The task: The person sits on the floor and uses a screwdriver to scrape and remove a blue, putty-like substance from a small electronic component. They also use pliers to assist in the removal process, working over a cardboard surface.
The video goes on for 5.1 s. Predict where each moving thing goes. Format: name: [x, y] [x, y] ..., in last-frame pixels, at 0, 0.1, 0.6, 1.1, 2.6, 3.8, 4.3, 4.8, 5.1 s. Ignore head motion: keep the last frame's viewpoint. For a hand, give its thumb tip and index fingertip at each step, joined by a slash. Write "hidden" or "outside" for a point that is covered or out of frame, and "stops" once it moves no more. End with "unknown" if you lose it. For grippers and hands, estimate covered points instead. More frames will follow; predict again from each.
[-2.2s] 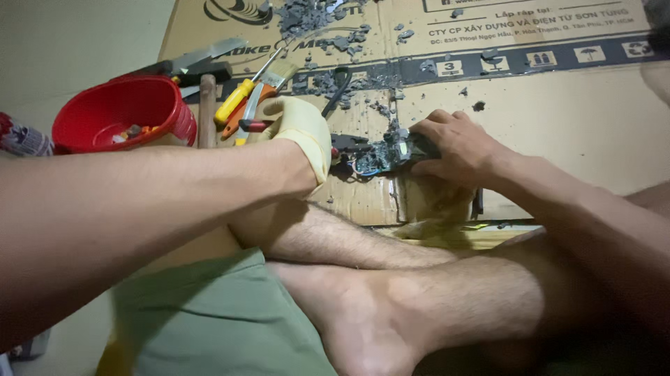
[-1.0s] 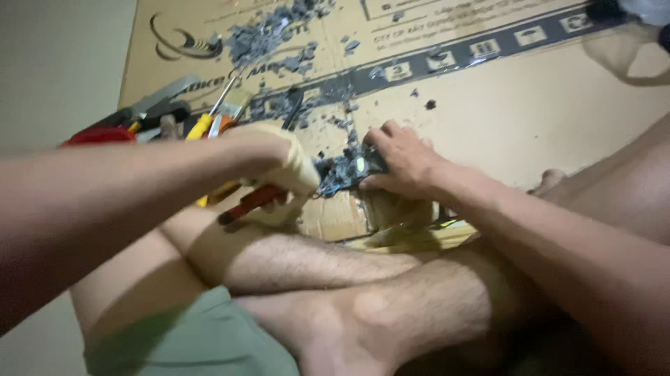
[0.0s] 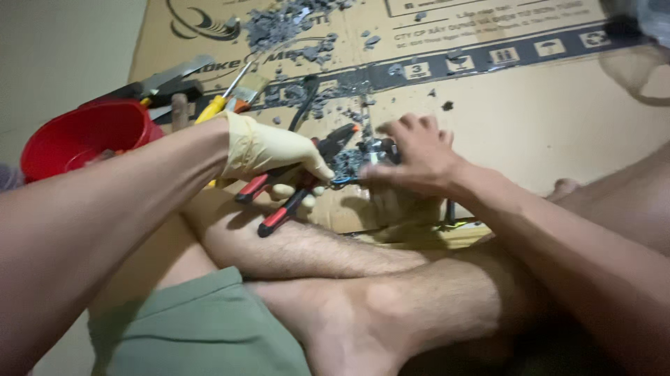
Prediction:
red and black pliers: [304, 170] [302, 182] [301, 191] [305, 196] [318, 163] [224, 121] [220, 124] stops
electronic module with black cable: [366, 160] [354, 168] [354, 168] [354, 168] [354, 168] [372, 175] [370, 174] stops
small screwdriver with clear handle: hidden hidden hidden hidden hidden [259, 165] [268, 154] [280, 148] [312, 162]
small orange electronic part: [356, 127] [361, 141] [360, 142] [364, 139] hidden hidden hidden hidden hidden
left hand: [332, 192]/[320, 197] [338, 203]/[322, 208] [335, 205]/[329, 215] [350, 215]/[333, 222] [305, 136]/[321, 139] [225, 124]/[209, 119] [262, 161]/[266, 162] [276, 165]/[276, 174] [302, 177]/[318, 175]
right hand: [358, 174]/[378, 137] [365, 145]/[373, 129] [360, 147]/[362, 149] [370, 150]/[362, 149] [152, 98]/[149, 88] [408, 199]/[402, 156] [390, 199]/[397, 155] [378, 196]/[392, 155] [370, 195]/[386, 157]

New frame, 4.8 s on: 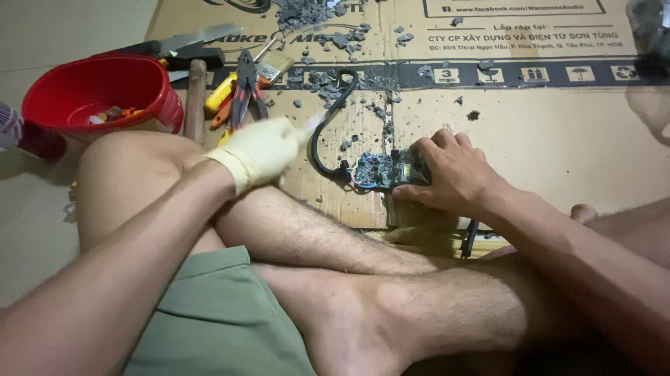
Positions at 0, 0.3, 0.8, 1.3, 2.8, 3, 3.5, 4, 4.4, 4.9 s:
electronic module with black cable: [394, 169] [390, 169] [389, 168] [388, 164] [389, 161] [388, 161] [389, 162] [388, 162] [387, 156] [388, 162]
small screwdriver with clear handle: [308, 127] [340, 147] [359, 159] hidden hidden hidden [363, 171] stops
left hand: [300, 145]/[296, 154] [326, 160]/[339, 162] [349, 170]/[349, 168] [355, 166]/[365, 166] [352, 184]/[350, 185] [352, 186]/[352, 184] [355, 184]/[364, 187] [359, 180]/[374, 175] [377, 181]/[373, 187] [356, 186]/[361, 192]

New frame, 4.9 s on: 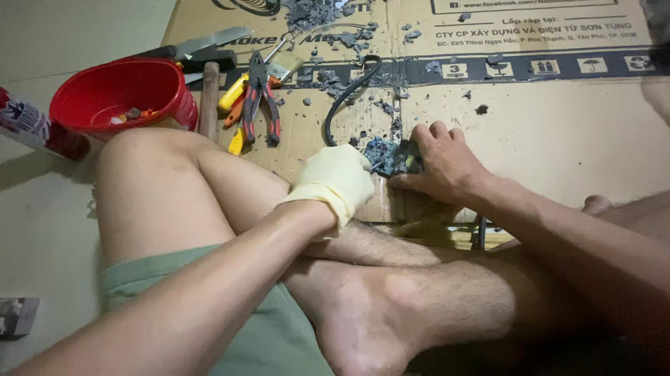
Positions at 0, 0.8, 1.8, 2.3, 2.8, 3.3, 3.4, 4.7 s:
small screwdriver with clear handle: [373, 167] [366, 152] hidden hidden hidden hidden hidden hidden
left hand: [363, 181]/[368, 187] [362, 164]/[372, 164] [364, 179]/[365, 183] [359, 180]/[363, 185] [357, 181]/[358, 175] [362, 179]/[364, 188] [364, 174]/[366, 182] [361, 179]/[363, 184]

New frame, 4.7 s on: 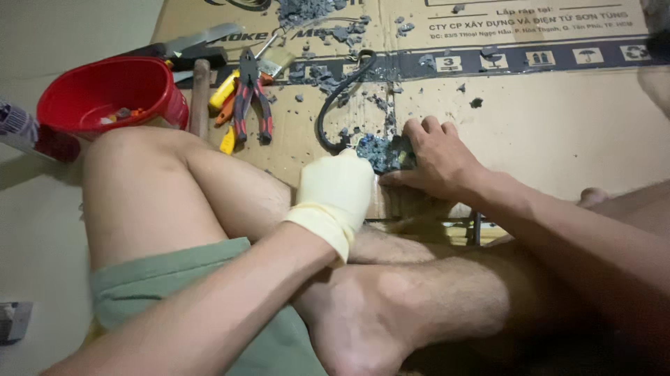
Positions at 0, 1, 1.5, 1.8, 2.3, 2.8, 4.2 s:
left hand: [354, 176]/[356, 181] [349, 169]/[358, 172] [361, 172]/[362, 174] [355, 158]/[361, 162] [357, 172]/[360, 175] [356, 158]/[362, 169] [353, 175]/[356, 179]

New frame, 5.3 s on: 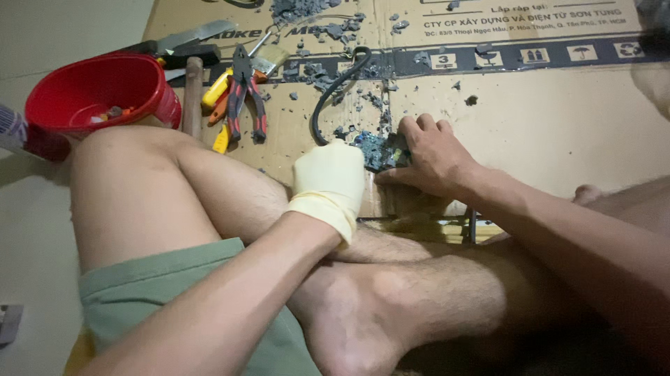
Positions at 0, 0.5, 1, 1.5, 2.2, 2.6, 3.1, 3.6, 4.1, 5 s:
electronic module with black cable: [383, 150] [383, 151] [382, 152] [382, 150] [382, 150] [381, 150] [392, 139] [394, 139] [397, 140] [388, 134]
left hand: [343, 165]/[347, 173] [357, 173]/[355, 173] [343, 173]/[347, 176] [345, 163]/[351, 173] [341, 179]/[347, 185] [354, 182]/[360, 191] [346, 165]/[352, 172] [359, 159]/[360, 160] [364, 149]/[368, 154] [382, 177]/[371, 173]
right hand: [382, 180]/[402, 139] [384, 183]/[402, 142] [383, 182]/[402, 141] [380, 183]/[402, 141] [378, 183]/[407, 146] [377, 184]/[406, 145] [383, 167]/[423, 138] [385, 165]/[422, 135] [386, 166]/[420, 139] [393, 168]/[412, 129]

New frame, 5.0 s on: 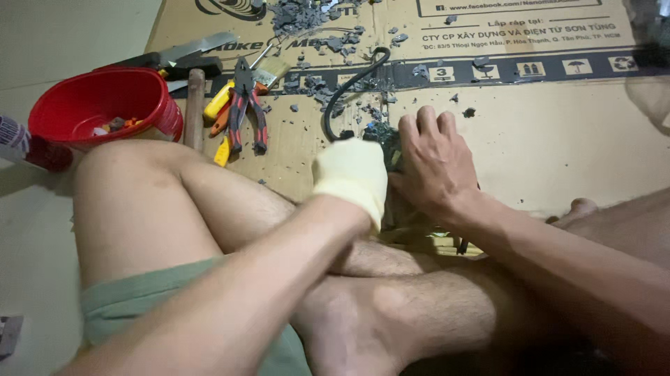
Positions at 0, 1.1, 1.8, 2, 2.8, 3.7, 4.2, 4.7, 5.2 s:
small screwdriver with clear handle: hidden [354, 163] [346, 163] [361, 161] [345, 155] [359, 157] [352, 161] [351, 163] [356, 143]
left hand: [381, 187]/[370, 183] [349, 175]/[358, 177] [349, 175]/[350, 180] [367, 172]/[371, 165] [342, 170]/[351, 168] [350, 170]/[361, 172] [347, 171]/[357, 170] [345, 176]/[351, 183] [348, 163]/[362, 152]
right hand: [392, 179]/[410, 141] [383, 165]/[418, 146] [384, 172]/[417, 141] [385, 178]/[415, 144] [385, 173]/[417, 145] [391, 176]/[423, 143] [378, 185]/[419, 150] [377, 177]/[408, 151] [375, 191]/[404, 146]

